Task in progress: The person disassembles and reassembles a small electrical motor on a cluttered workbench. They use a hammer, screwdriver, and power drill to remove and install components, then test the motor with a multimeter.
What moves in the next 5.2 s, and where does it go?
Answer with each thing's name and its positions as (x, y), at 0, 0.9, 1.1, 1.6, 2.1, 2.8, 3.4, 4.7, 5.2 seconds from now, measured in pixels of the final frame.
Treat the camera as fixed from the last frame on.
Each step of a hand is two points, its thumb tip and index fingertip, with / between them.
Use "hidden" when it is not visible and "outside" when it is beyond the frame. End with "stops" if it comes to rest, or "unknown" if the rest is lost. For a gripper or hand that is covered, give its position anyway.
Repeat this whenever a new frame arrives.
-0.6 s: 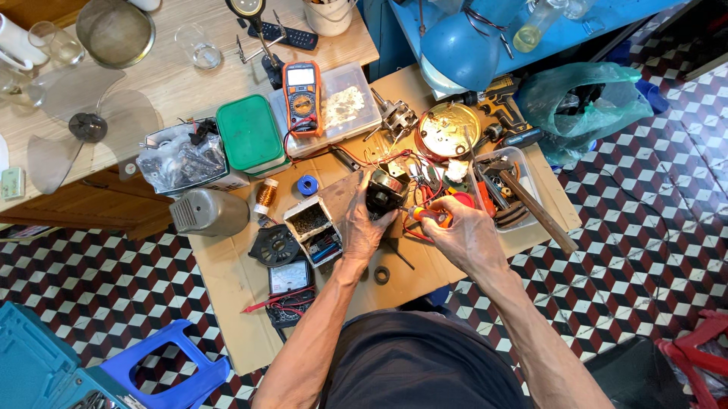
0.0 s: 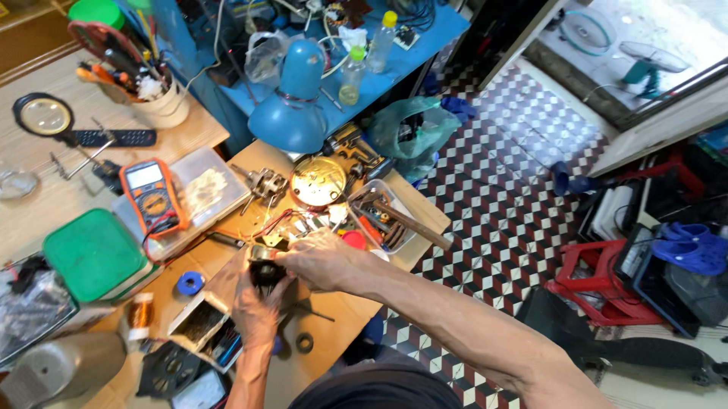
small black electric motor: (265, 269) (270, 272) (279, 240) (264, 219) (279, 218) (288, 217) (289, 219) (262, 260) (270, 253)
orange-handled screwdriver: hidden hidden (302, 249) (297, 220) (309, 225) (319, 225) (323, 224) (250, 220) (271, 215)
left hand: (289, 277)/(259, 262) (300, 274)/(268, 266) (299, 249)/(252, 229) (288, 232)/(227, 219) (301, 232)/(239, 218) (317, 237)/(248, 221) (316, 238)/(247, 223) (288, 265)/(230, 258) (295, 265)/(240, 255)
right hand: (301, 275)/(289, 269) (314, 286)/(300, 269) (315, 252)/(310, 246) (307, 224)/(306, 210) (310, 236)/(305, 228) (328, 235)/(318, 225) (331, 235)/(322, 220) (248, 227)/(260, 218) (271, 223)/(280, 208)

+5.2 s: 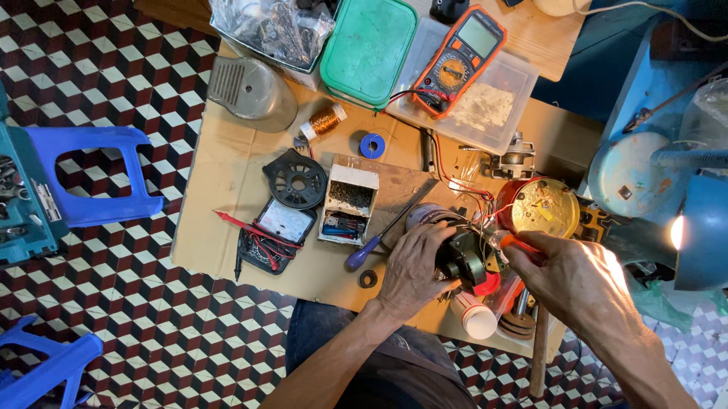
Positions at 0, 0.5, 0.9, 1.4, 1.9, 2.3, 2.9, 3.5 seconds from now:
small black electric motor: (463, 254) (468, 258) (469, 258) (468, 258) (468, 258) (468, 258) (475, 257) (486, 260)
orange-handled screwdriver: (512, 243) (518, 249) (518, 247) (518, 250) (516, 248) (516, 250) (517, 243) (528, 241)
left hand: (459, 280)/(449, 228) (460, 285)/(451, 229) (461, 285)/(452, 229) (461, 287)/(452, 230) (461, 286)/(451, 230) (461, 286)/(452, 229) (467, 286)/(459, 223) (481, 288)/(471, 229)
right hand: (506, 254)/(522, 244) (511, 258)/(529, 247) (512, 258)/(527, 247) (513, 263)/(529, 248) (507, 263)/(513, 243) (511, 266)/(512, 241) (539, 261)/(517, 230) (554, 261)/(525, 227)

